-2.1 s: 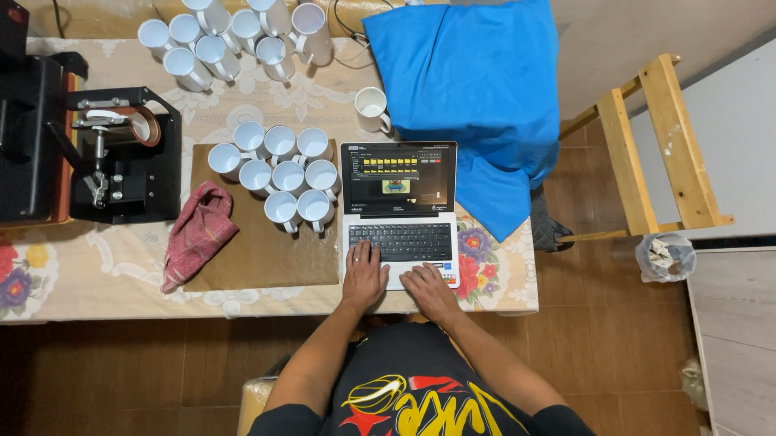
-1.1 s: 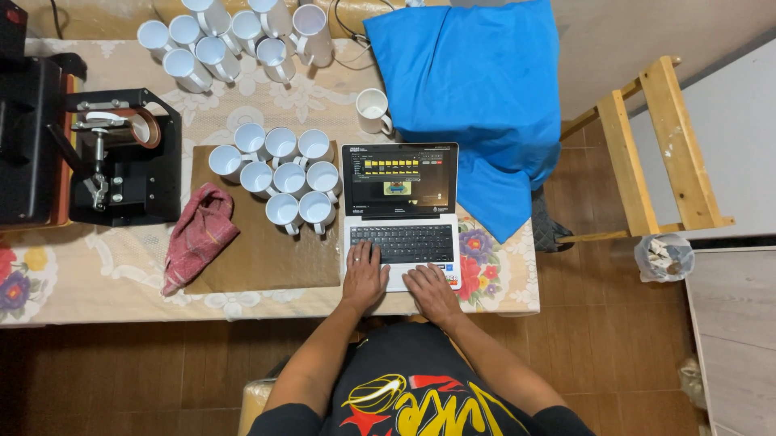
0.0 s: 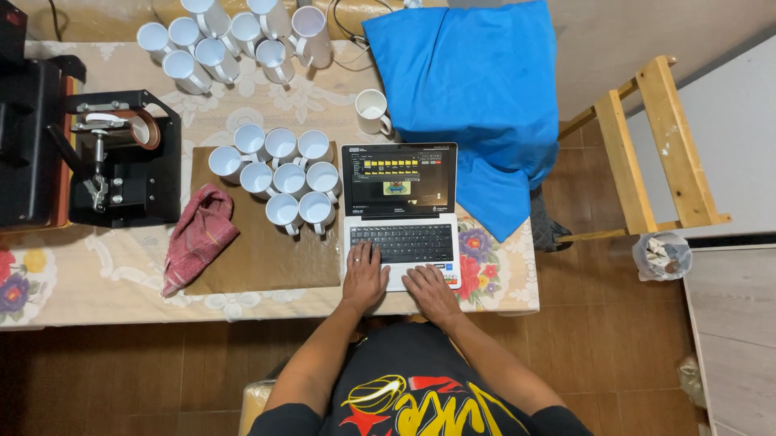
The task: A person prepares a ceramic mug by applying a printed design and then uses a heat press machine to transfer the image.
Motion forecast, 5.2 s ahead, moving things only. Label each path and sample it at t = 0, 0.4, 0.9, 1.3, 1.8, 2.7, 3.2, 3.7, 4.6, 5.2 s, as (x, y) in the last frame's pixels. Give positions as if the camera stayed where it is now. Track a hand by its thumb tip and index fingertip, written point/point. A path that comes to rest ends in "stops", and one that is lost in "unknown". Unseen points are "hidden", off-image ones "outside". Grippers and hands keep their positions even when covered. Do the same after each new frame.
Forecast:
right hand: (410, 290)/(402, 277) (415, 289)/(406, 269) (411, 290)/(400, 277) (414, 291)/(411, 254) (414, 292)/(410, 252) (412, 292)/(410, 248) (412, 293)/(411, 248) (412, 293)/(436, 232) (415, 293)/(405, 250) (414, 293)/(434, 234)

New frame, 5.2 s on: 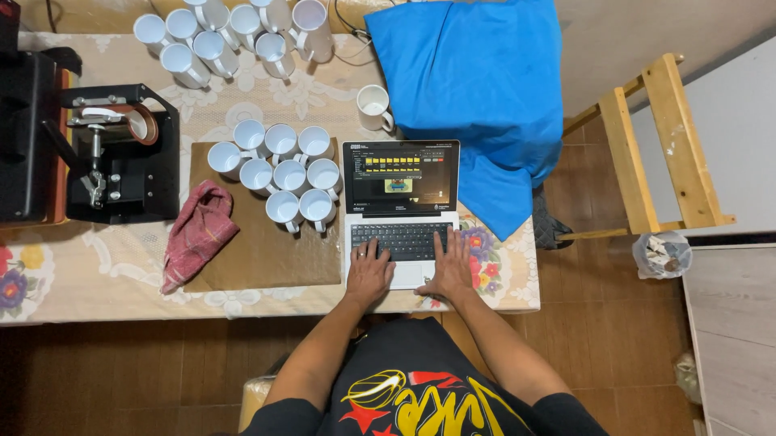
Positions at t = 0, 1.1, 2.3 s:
right hand: (414, 293)/(435, 234) (412, 294)/(432, 236) (412, 290)/(405, 264)

